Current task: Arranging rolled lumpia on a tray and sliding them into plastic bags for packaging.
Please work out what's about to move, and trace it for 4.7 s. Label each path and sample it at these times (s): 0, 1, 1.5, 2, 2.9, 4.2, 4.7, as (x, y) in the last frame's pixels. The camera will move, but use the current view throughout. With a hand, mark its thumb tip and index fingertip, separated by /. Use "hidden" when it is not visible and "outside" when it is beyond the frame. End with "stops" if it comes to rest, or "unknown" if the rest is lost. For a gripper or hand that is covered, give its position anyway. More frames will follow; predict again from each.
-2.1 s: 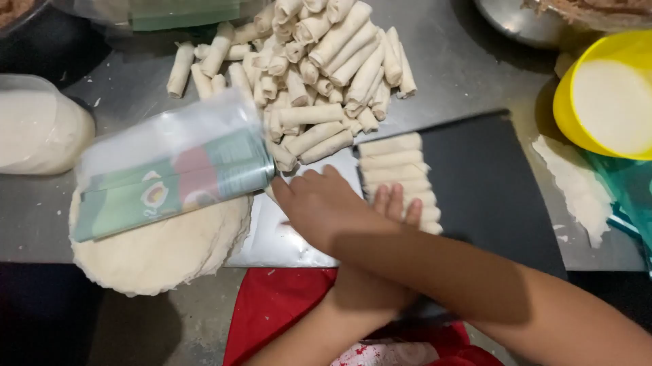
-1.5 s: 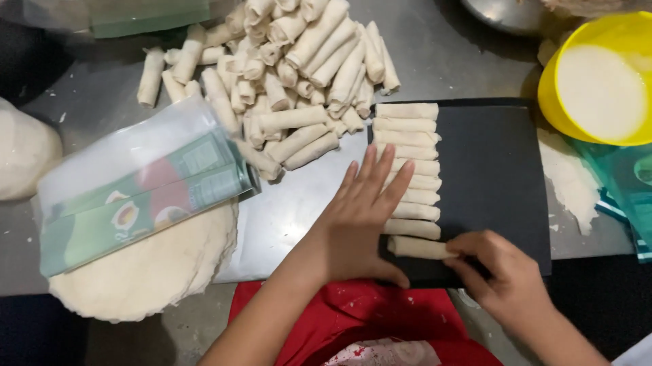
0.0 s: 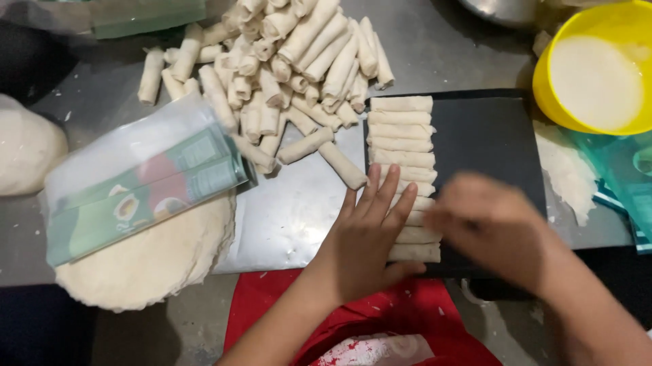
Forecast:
black tray: (456, 183) (456, 183) (456, 183) (456, 183) (434, 217) stops
rolled lumpia: (342, 165) (409, 263) (360, 291) stops
rolled lumpia: (366, 48) (366, 48) (366, 48) (366, 48) (366, 48) (368, 44) (451, 75)
left hand: (425, 270)/(414, 188) (360, 226)/(340, 164) (411, 161)/(371, 112) (463, 157)/(417, 97) (440, 118)/(456, 111) (432, 130)/(437, 136) (436, 130)/(449, 125)
right hand: (425, 224)/(436, 223) (436, 267)/(428, 247) (453, 146)/(463, 101) (363, 73)/(377, 30) (482, 151)/(484, 130) (396, 74)/(362, 57) (463, 100)/(469, 73)

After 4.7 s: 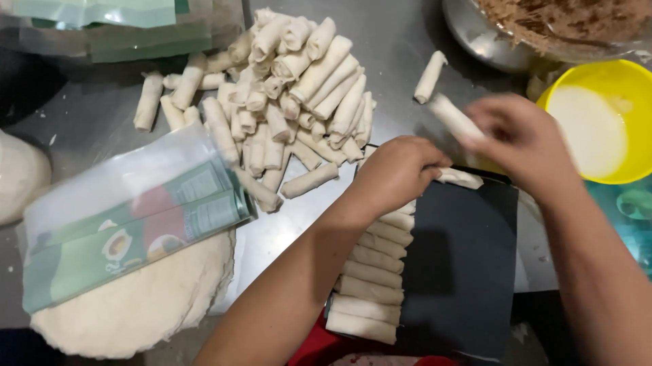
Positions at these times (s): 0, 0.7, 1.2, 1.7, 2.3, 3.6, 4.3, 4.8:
black tray: (430, 254) (430, 254) (430, 254) (436, 275) stops
rolled lumpia: (456, 120) (450, 189) (450, 186) (441, 205) stops
rolled lumpia: (430, 76) (429, 76) (395, 103) (511, 232) (447, 244) (440, 234) stops
rolled lumpia: (364, 120) (364, 120) (366, 126) (449, 228) (430, 216) (439, 219) stops
rolled lumpia: hidden hidden hidden hidden hidden (309, 113) (444, 141) (447, 249)
rolled lumpia: hidden hidden hidden hidden hidden (342, 107) (494, 131) (482, 246)
left hand: (438, 168)/(450, 163) (440, 191)/(445, 167) (445, 192)/(447, 165) (433, 208)/(435, 180) (422, 216)/(431, 179) (430, 238)/(437, 184) (443, 243)/(440, 182) (436, 251)/(439, 182)
right hand: (464, 141)/(470, 115) (443, 88)/(414, 58) (384, 127)/(389, 111) (480, 233)/(477, 223) (467, 243)/(465, 230) (336, 124)/(319, 99) (457, 140)/(456, 126) (456, 252)/(461, 239)

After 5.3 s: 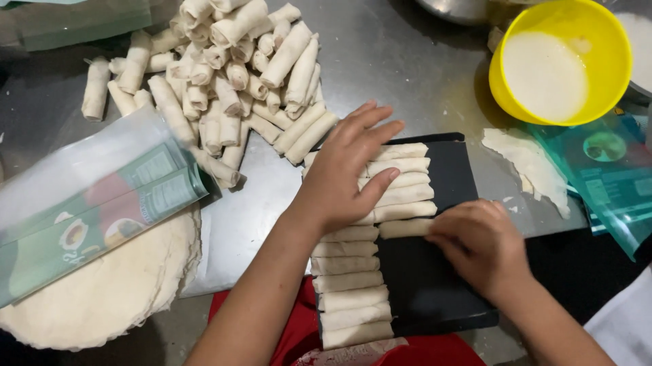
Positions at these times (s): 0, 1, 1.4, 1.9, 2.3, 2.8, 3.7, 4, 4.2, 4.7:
black tray: (399, 240) (399, 240) (399, 240) (422, 189) (421, 190) (421, 190) (427, 204) (424, 211) (425, 207) (416, 184)
rolled lumpia: (407, 229) (433, 179) stops
pair of rolled lumpia: (306, 133) (306, 133) (378, 122) (449, 228) (448, 206) (442, 203) (422, 207) stops
handful of rolled lumpia: hidden hidden hidden hidden hidden (302, 60) (303, 69) (333, 78) (362, 47) (483, 222)
left hand: (395, 168)/(402, 124) (411, 242)/(408, 159) (415, 250)/(408, 161) (435, 184)/(428, 102) (429, 176)/(422, 113) (431, 192)/(421, 114) (440, 233)/(434, 151) (435, 242)/(443, 156) (437, 240)/(447, 159) (424, 203)/(439, 125)
right hand: (430, 235)/(431, 231) (379, 162)/(381, 155) (393, 136)/(383, 115) (466, 236)/(458, 216) (468, 219)/(469, 206) (466, 225)/(473, 221) (349, 66)/(284, 40) (356, 81)/(333, 74) (357, 76)/(355, 61) (474, 238)/(480, 221)

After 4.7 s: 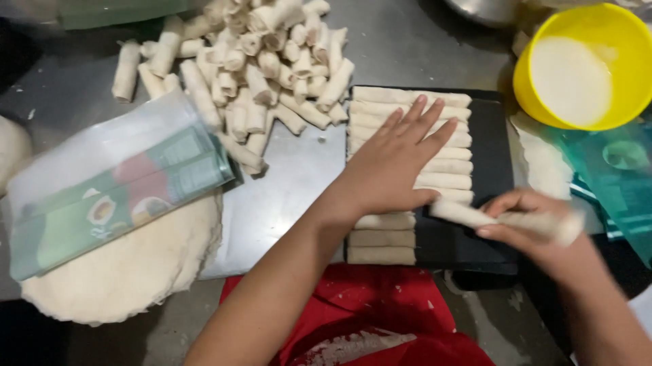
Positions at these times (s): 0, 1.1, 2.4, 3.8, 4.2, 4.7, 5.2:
handful of rolled lumpia: (494, 220) (455, 221) (443, 222) stops
handful of rolled lumpia: hidden hidden (395, 99) (487, 260) (486, 260) (439, 258) (439, 258)
left hand: (437, 198)/(457, 120) (454, 239)/(457, 149) (387, 135)/(367, 80) (453, 247)/(457, 167) (451, 242)/(456, 166) (372, 203)/(375, 127) (359, 180)/(341, 133)
right hand: (484, 235)/(491, 219) (476, 231)/(466, 206) (442, 73)/(441, 81) (489, 272)/(488, 263) (503, 273)/(498, 268) (523, 245)/(501, 220) (531, 226)/(507, 168)

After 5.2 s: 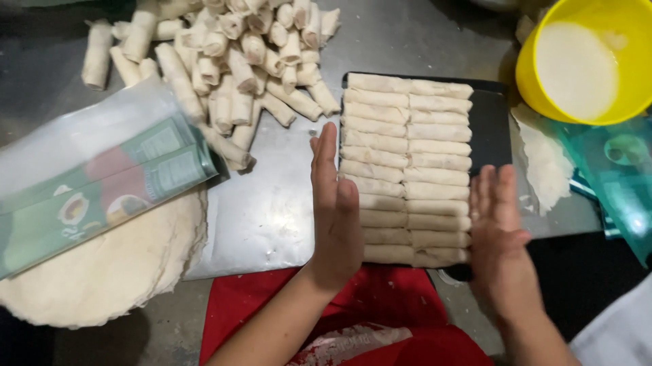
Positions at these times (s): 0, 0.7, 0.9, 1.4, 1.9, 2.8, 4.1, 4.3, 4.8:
black tray: (426, 171) (427, 185) (424, 193) stops
rolled lumpia: hidden hidden hidden outside (403, 59) (390, 107) (380, 101) stops
rolled lumpia: hidden hidden hidden hidden outside outside (379, 134) (370, 132) (382, 135)
left hand: (345, 185)/(329, 129) (416, 191)/(386, 131) (432, 175)/(398, 108) (438, 151)/(401, 90) (358, 123)/(365, 67) (360, 114)/(378, 94) (382, 169)/(377, 64) (379, 154)/(381, 88) (383, 157)/(381, 99)
right hand: (527, 231)/(504, 166) (452, 174)/(468, 121) (437, 145)/(448, 89) (278, 14)/outside (416, 81)/(417, 49) (402, 126)/(411, 88) (401, 156)/(416, 141) (391, 144)/(399, 132) (305, 27)/(292, 7)

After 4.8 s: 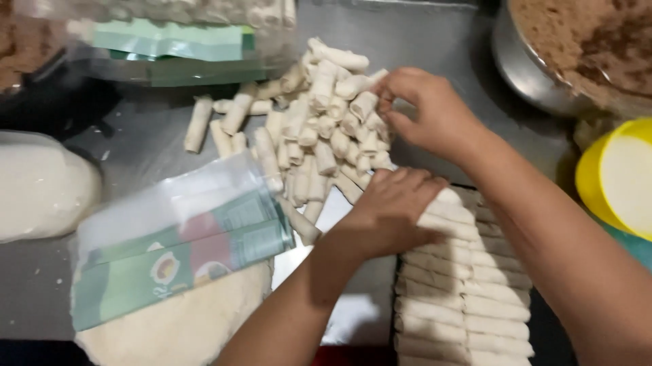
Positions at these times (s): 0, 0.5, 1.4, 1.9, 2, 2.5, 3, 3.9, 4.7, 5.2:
handful of rolled lumpia: (367, 100) (376, 101) (437, 260) (459, 254) (454, 254) (448, 255) (448, 255) hidden hidden hidden
pair of rolled lumpia: hidden hidden (434, 134) (434, 134) (434, 134) (419, 135) (460, 289) (453, 279) (453, 279) hidden
handful of rolled lumpia: hidden hidden hidden hidden hidden (356, 68) (356, 68) (356, 68) (360, 49) (475, 287)
left hand: (443, 238)/(444, 182) (444, 238)/(446, 179) (447, 251)/(438, 240) (446, 234)/(430, 183) (423, 217)/(407, 161) (459, 269)/(450, 195) (445, 326)/(446, 199) (468, 309)/(457, 213) (464, 303)/(449, 215) (457, 340)/(439, 204)
right hand: (385, 116)/(377, 101) (391, 116)/(377, 94) (465, 285)/(455, 260) (463, 274)/(486, 288) (460, 272)/(479, 275) (463, 142)/(412, 107) (477, 305)/(485, 273) (469, 233)/(456, 225) (349, 67)/(352, 41) (480, 307)/(494, 286)

